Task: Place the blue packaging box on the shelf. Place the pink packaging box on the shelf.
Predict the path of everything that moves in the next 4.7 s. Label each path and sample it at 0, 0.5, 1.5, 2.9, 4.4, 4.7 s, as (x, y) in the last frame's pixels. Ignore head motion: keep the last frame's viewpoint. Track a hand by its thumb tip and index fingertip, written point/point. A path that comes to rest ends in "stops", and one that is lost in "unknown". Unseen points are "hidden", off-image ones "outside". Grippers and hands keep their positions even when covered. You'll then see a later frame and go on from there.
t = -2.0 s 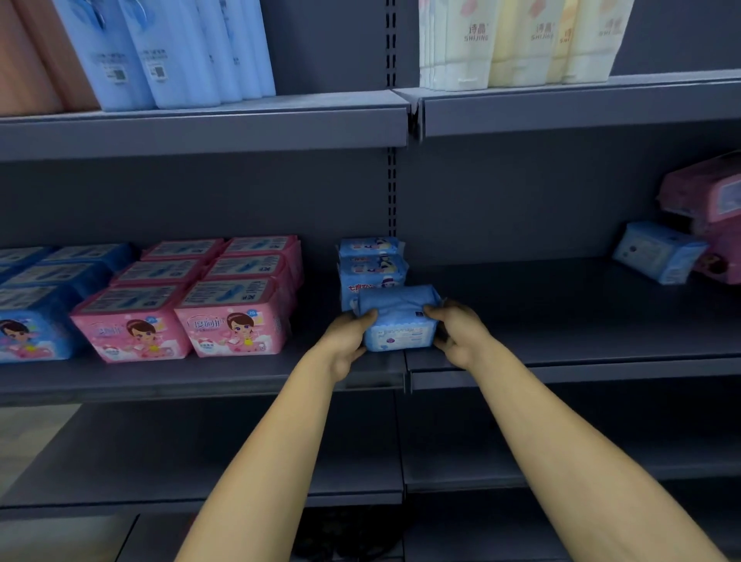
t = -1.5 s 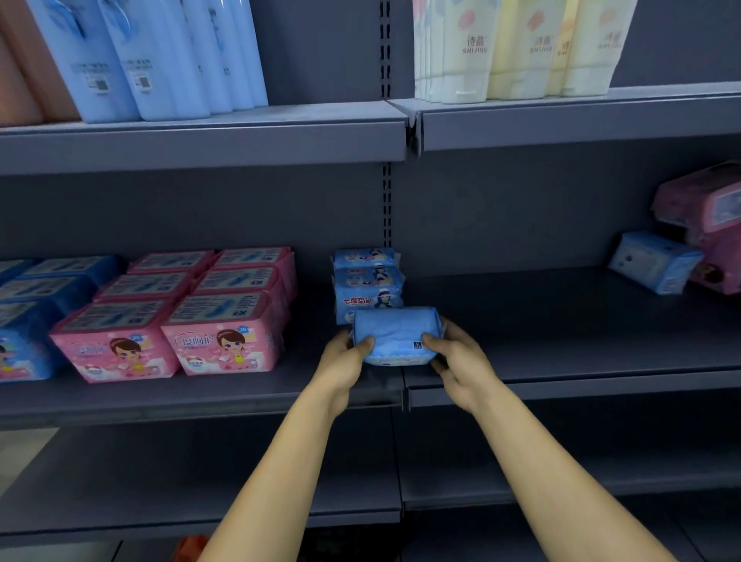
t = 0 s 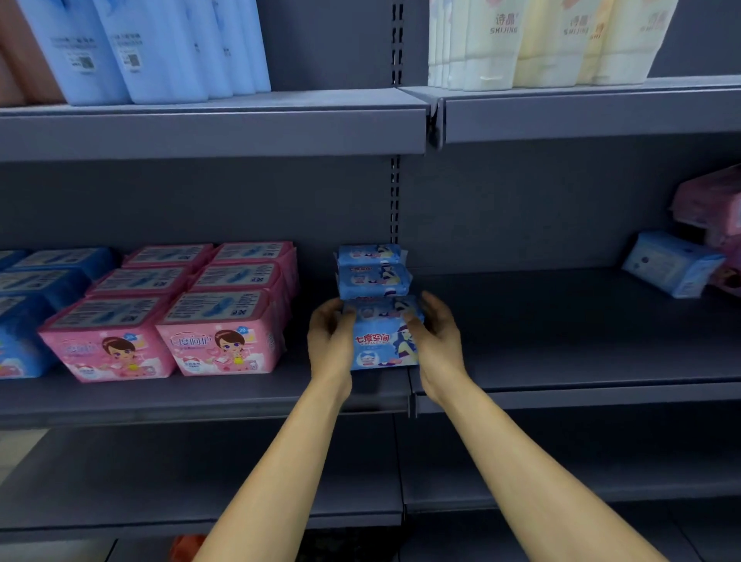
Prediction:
left hand: (351, 310)/(346, 299) (358, 310)/(360, 291) (371, 341)/(366, 278) (374, 335)/(362, 271) (684, 308)/(691, 253) (677, 298)/(699, 246)
right hand: (404, 312)/(416, 294) (401, 313)/(396, 286) (384, 340)/(389, 275) (382, 338)/(389, 271) (690, 306)/(725, 268) (695, 281)/(721, 256)

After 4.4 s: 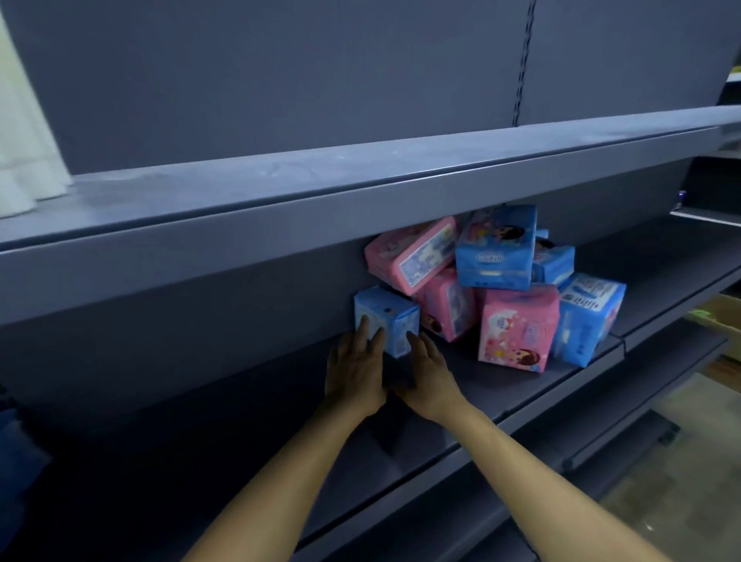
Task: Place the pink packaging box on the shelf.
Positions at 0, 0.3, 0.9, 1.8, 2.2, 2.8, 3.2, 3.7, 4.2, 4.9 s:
pink sanitary pad pack with cartoon girl: (411, 254) (411, 254) (411, 254) (398, 272) (399, 270) (368, 267) (320, 294) (139, 379) outside outside
left hand: (385, 381)/(379, 320) (386, 365)/(390, 306) (386, 345)/(398, 312) (384, 258)/(395, 274) (387, 257)/(392, 272) (359, 283)/(352, 277) (298, 321)/(285, 311) (64, 468)/(28, 434) outside unknown
right hand: (386, 381)/(410, 326) (394, 344)/(414, 308) (383, 334)/(407, 314) (392, 281)/(427, 251) (396, 279)/(422, 266) (398, 274)/(403, 278) (353, 301)/(354, 293) (168, 415)/(168, 388) outside outside

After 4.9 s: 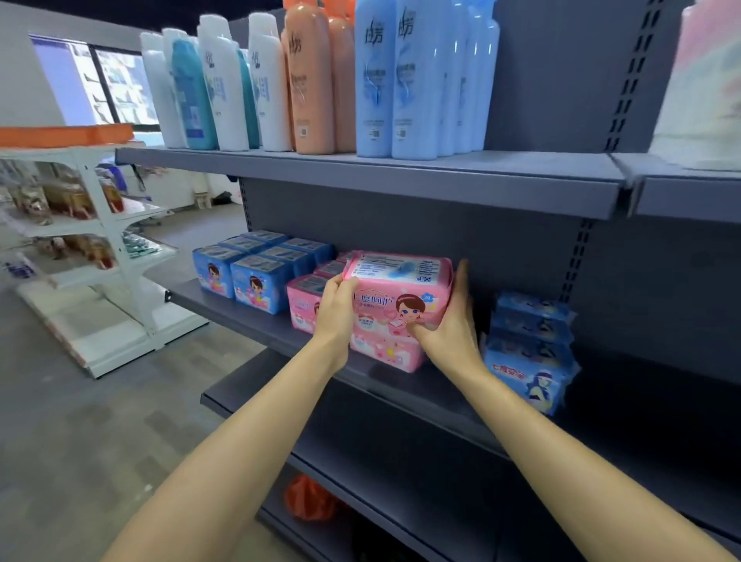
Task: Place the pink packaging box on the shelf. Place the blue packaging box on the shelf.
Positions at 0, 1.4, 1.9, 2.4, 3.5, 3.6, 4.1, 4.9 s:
pink sanitary pad pack with cartoon girl: (397, 297) (367, 245) stops
left hand: (352, 281)/(355, 278) (343, 246)/(350, 222) (351, 244)/(354, 229) (353, 253)/(359, 235) (357, 247)/(365, 212) (355, 248)/(366, 210) (379, 232)/(382, 206) (563, 324)/(578, 304)
right hand: (407, 323)/(464, 260) (372, 259)/(397, 225) (368, 256)/(394, 229) (371, 252)/(393, 233) (372, 248)/(379, 212) (373, 248)/(380, 210) (378, 238)/(397, 208) (569, 320)/(593, 297)

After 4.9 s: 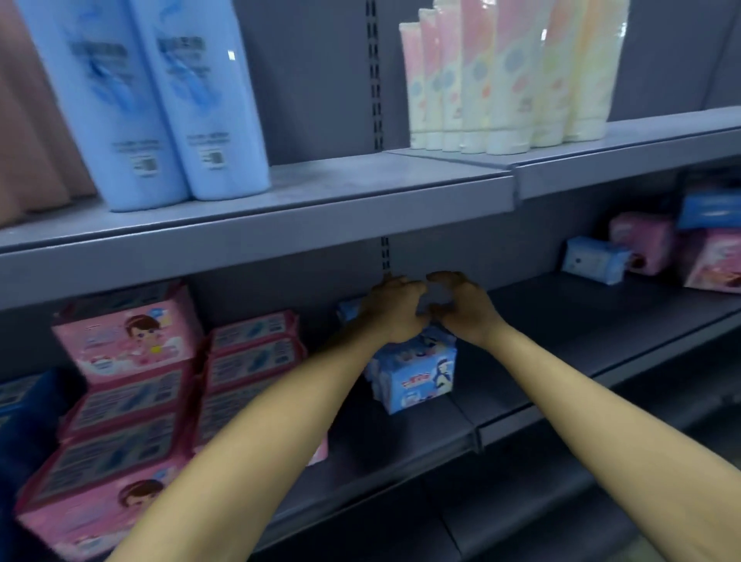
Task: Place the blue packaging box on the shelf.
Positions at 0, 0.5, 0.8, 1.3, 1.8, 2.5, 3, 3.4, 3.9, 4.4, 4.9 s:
large blue sanitary pad pack with cartoon girl: (711, 206) (711, 206) (711, 206) (711, 206) (711, 206) (708, 202) (707, 195) (658, 210) (611, 247) (568, 281) (524, 296)
left hand: (429, 310)/(423, 287) (488, 304)/(479, 274) (550, 316)/(539, 281) (661, 304)/(655, 267) (675, 254)/(666, 236) (707, 191)/(672, 198) (683, 188)/(687, 196) (625, 204)/(629, 213) (583, 236)/(589, 237) (551, 251)/(552, 254) (539, 262)/(518, 245)
right hand: (427, 304)/(427, 276) (503, 308)/(505, 275) (569, 317)/(570, 284) (663, 305)/(670, 276) (703, 250)/(718, 232) (738, 176)/(733, 197) (733, 173)/(717, 184) (691, 189)/(677, 193) (639, 249)/(625, 204) (592, 276)/(563, 244) (541, 294)/(510, 256)

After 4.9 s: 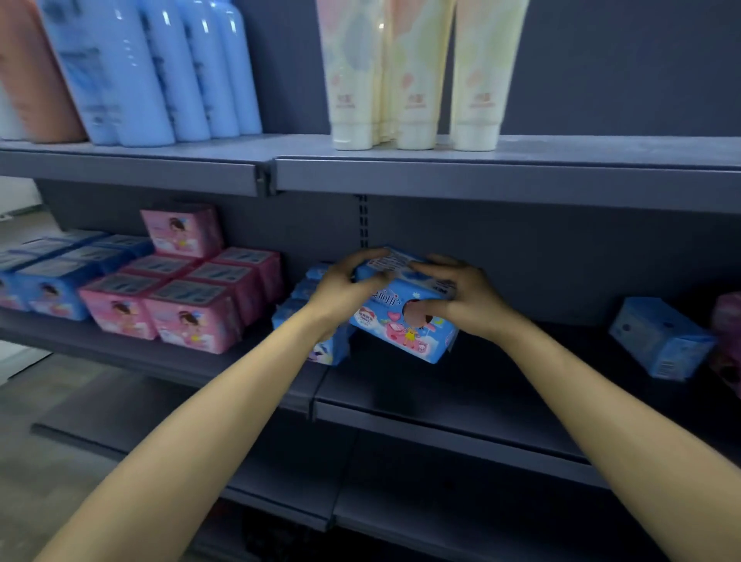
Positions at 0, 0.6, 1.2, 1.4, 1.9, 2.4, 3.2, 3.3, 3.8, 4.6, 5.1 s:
large blue sanitary pad pack with cartoon girl: (402, 308) (177, 323) (109, 290) (101, 284) (45, 267) (20, 258) (65, 235) (65, 234) (72, 227) (87, 224) (90, 224)
left hand: (395, 273)/(394, 251) (155, 311)/(143, 275) (85, 269)/(71, 254) (72, 259)/(65, 251) (3, 239)/(10, 236) outside (33, 216)/(29, 204) (34, 214)/(31, 202) (43, 210)/(41, 198) (53, 205)/(50, 199) (51, 209)/(52, 200)
right hand: (410, 312)/(409, 264) (173, 311)/(163, 285) (104, 264)/(91, 252) (88, 251)/(76, 242) (26, 233)/(18, 226) outside (49, 217)/(56, 205) (48, 214)/(52, 203) (49, 210)/(56, 196) (63, 217)/(75, 196) (65, 217)/(71, 194)

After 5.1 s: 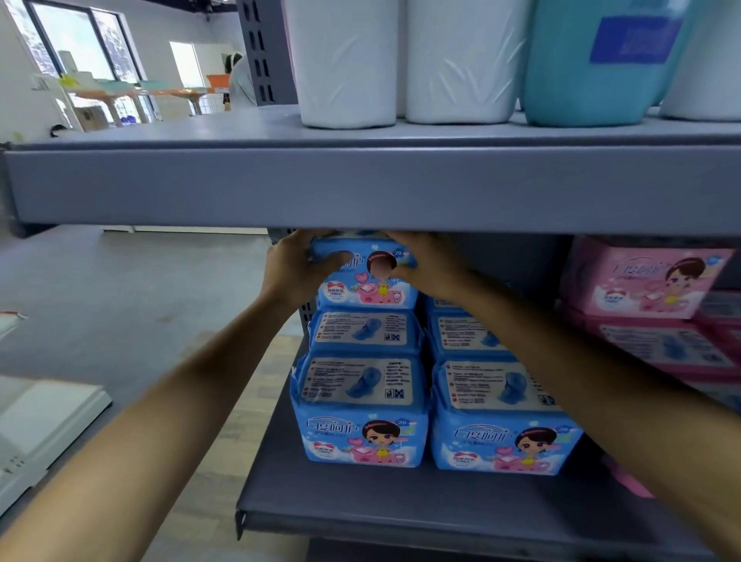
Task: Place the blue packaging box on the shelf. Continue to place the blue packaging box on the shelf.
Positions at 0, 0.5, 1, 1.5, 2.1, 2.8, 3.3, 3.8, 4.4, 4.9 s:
left hand: (346, 256)/(334, 238) (345, 258)/(332, 235) (354, 276)/(354, 228) (343, 281)/(346, 217) (435, 252)/(428, 211) outside outside outside outside outside
right hand: (381, 270)/(376, 225) (382, 270)/(376, 222) (382, 267)/(376, 225) (388, 267)/(379, 219) (462, 283)/(469, 228) outside outside outside outside outside

